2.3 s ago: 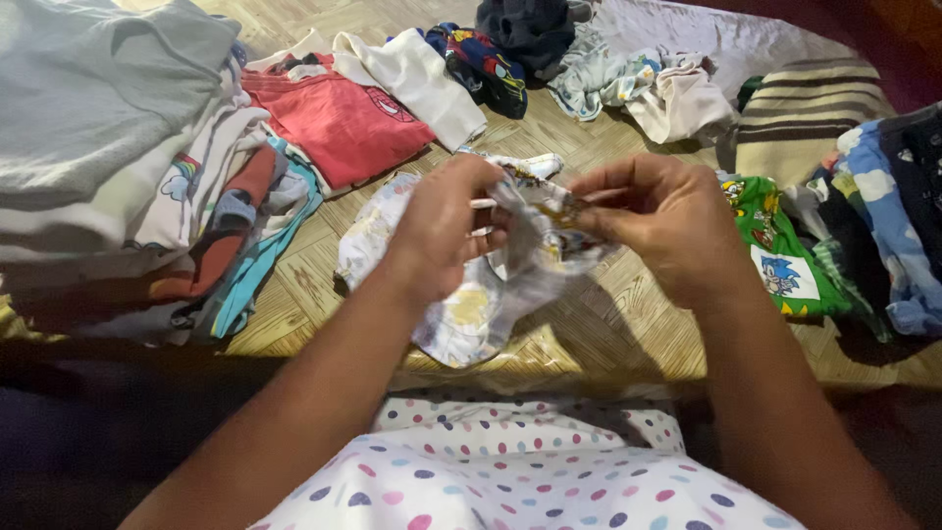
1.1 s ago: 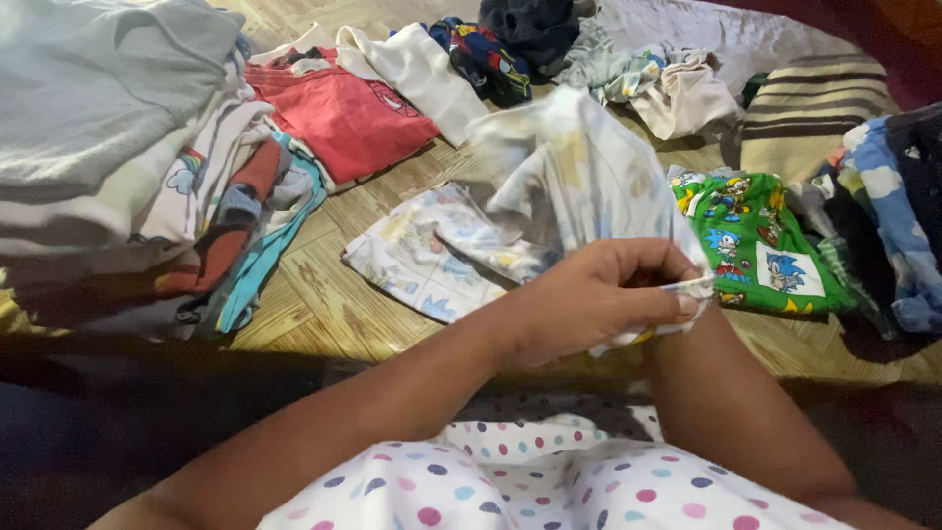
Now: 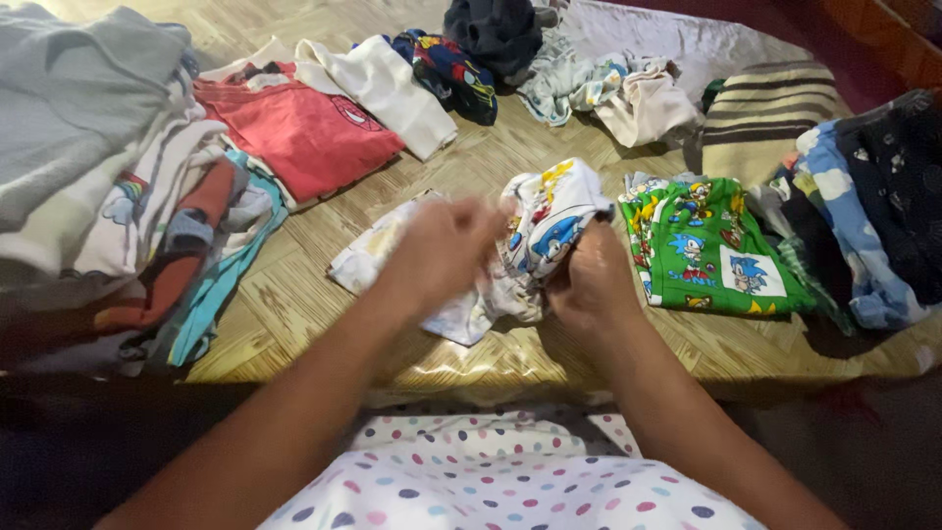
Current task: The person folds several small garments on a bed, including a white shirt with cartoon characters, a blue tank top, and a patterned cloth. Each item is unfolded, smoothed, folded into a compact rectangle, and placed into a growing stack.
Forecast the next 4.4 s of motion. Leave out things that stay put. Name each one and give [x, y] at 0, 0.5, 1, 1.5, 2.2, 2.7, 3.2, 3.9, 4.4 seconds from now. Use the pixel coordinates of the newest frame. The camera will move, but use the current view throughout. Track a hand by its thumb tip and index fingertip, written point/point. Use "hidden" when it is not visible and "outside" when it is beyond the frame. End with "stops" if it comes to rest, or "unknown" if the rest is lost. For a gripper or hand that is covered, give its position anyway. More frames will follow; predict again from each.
white Sonic cartoon-print pants: [515, 250] [489, 223] [486, 254] [480, 268] [476, 263] stops
left hand: [500, 218]/[489, 251] [424, 187]/[471, 185] [370, 166]/[410, 190] [466, 198]/[505, 231] [464, 197]/[501, 231] [463, 199]/[495, 225] stops
right hand: [562, 194]/[537, 181] [566, 200]/[525, 185] [592, 217]/[608, 185] [506, 229]/[500, 253] stops

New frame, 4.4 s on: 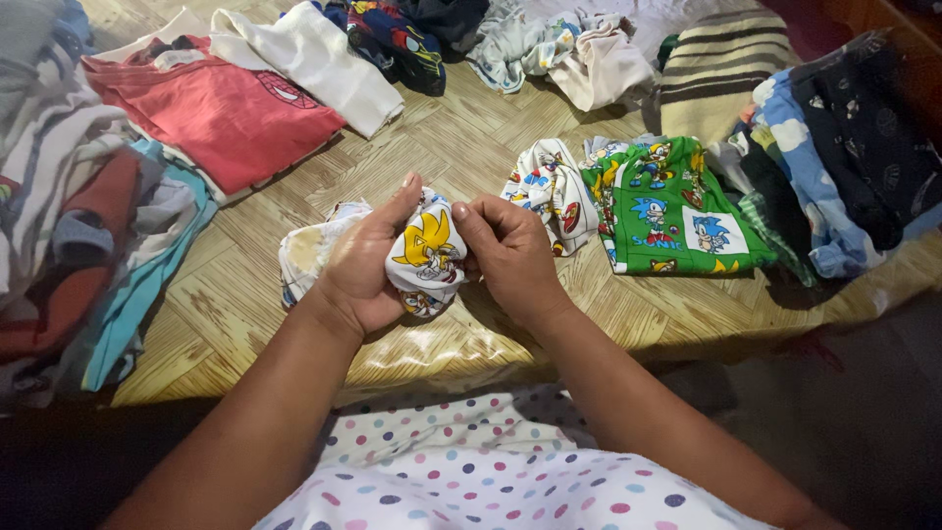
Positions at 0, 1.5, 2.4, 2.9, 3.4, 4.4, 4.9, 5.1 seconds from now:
white Sonic cartoon-print pants: [428, 247] [522, 249] [410, 250] [422, 60] [408, 199] [385, 129] [381, 238] [390, 236]
left hand: [410, 177]/[447, 205] [645, 331]/[621, 376] [286, 161]/[313, 191] [281, 128]/[304, 115] [274, 190]/[274, 216] [202, 111]/[216, 127] [247, 259]/[212, 234] [315, 205]/[289, 176]
right hand: [458, 209]/[452, 237] [503, 185]/[480, 166] [534, 262]/[514, 251] [562, 88]/[572, 59] [551, 226]/[552, 196] [629, 67]/[640, 39] [587, 274]/[550, 255] [558, 280]/[511, 245]

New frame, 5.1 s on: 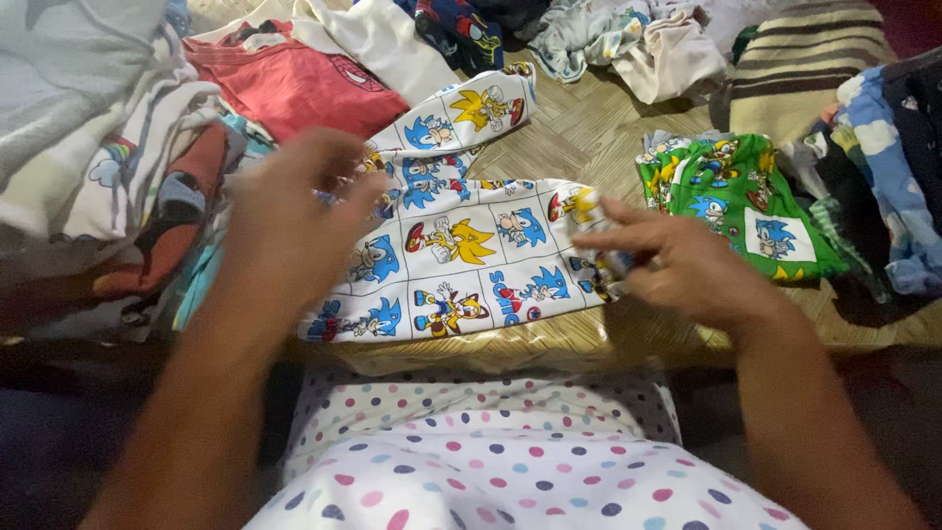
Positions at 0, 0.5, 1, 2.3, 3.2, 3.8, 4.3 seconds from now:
white Sonic cartoon-print pants: [449, 221] [427, 221] [430, 207] [460, 49] [440, 232] [455, 219] [461, 221]
left hand: [382, 186]/[360, 157] [564, 232]/[560, 202] [562, 166]/[557, 160] unknown
right hand: [618, 276]/[571, 237] [585, 316]/[543, 296] [596, 312]/[550, 283] [689, 24]/[689, 12] [655, 267]/[656, 244] [408, 280]/[395, 221] [393, 313]/[368, 250]

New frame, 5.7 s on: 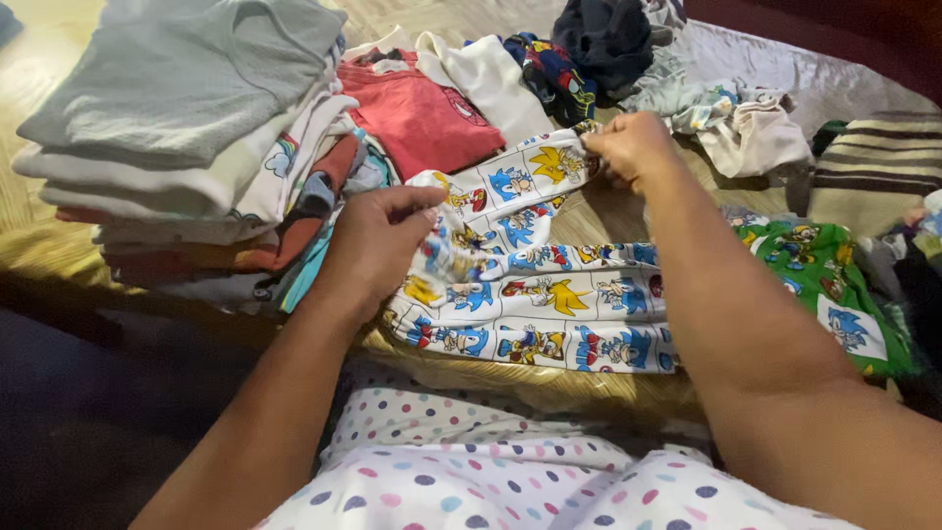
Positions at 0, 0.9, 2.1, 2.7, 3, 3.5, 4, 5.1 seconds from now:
white Sonic cartoon-print pants: [515, 258] [544, 254] [549, 235] [549, 243] [540, 220] [539, 234] [549, 253] [680, 185]
left hand: [435, 220]/[442, 196] [428, 207]/[416, 162] [446, 199]/[423, 145] [443, 233]/[418, 190] [590, 296]/[599, 254] [622, 388]/[643, 348] [480, 245]/[451, 229] [527, 77]/[520, 26]
right hand: [590, 133]/[599, 141] [716, 121]/[716, 117] [698, 164]/[707, 171] [682, 237]/[696, 234] [661, 185]/[676, 180] [663, 173]/[684, 172] [567, 257]/[587, 266] [930, 146]/[928, 131]

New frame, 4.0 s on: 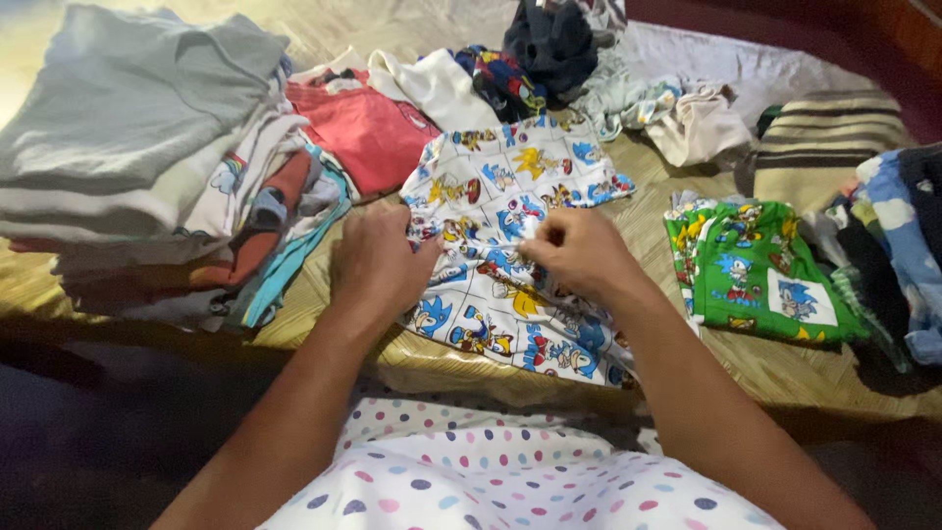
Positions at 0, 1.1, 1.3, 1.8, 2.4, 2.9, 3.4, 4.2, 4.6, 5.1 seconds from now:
white Sonic cartoon-print pants: [508, 243] [594, 157] [581, 197] [596, 137] [503, 280] [502, 278] [505, 274] [541, 210] [519, 227] [515, 234]
left hand: [440, 240]/[411, 228] [446, 70]/[433, 24] [493, 15]/outside [479, 175]/[516, 144] [513, 334]/[514, 294] [504, 351]/[496, 284] [447, 276]/[421, 256] [490, 264]/[494, 219] [496, 274]/[486, 221] [468, 301]/[466, 240]
right hand: [526, 245]/[545, 252] [793, 103]/[792, 91] [711, 105]/[716, 114] [674, 191]/[667, 193] [489, 282]/[479, 234] [571, 202]/[581, 164] [582, 195]/[597, 188] [475, 248]/[467, 204] [573, 186]/[587, 154] [661, 194]/[656, 179]

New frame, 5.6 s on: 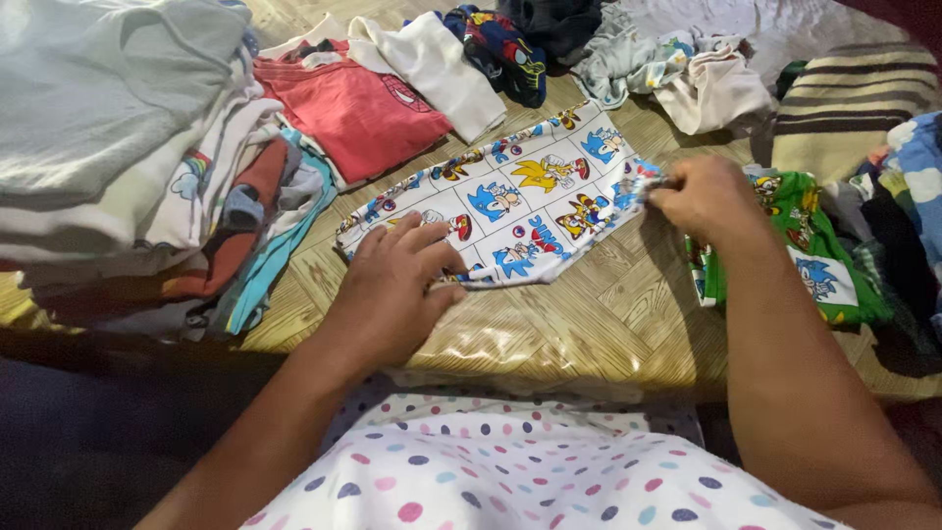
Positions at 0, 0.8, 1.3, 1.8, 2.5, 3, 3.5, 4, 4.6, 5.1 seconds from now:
white Sonic cartoon-print pants: [500, 203] [511, 206] [512, 204] [497, 218] [533, 240] [508, 231] [506, 248] [492, 244] [493, 245] [524, 244]
left hand: [462, 300]/[459, 269] [482, 252]/[473, 205] [498, 280]/[476, 204] [436, 322]/[427, 276] [391, 228]/[396, 211] [452, 271]/[462, 238] [464, 299]/[453, 233] [439, 314]/[434, 242] [460, 341]/[439, 242] [507, 196]/[489, 161]
right hand: [662, 202]/[670, 194] [489, 204]/[484, 166] [481, 230]/[483, 176] [657, 219]/[642, 188] [699, 103]/[695, 86] [444, 223]/[428, 185] [558, 175]/[559, 137] [552, 186]/[553, 139] [579, 164]/[582, 125] [575, 282]/[577, 306]

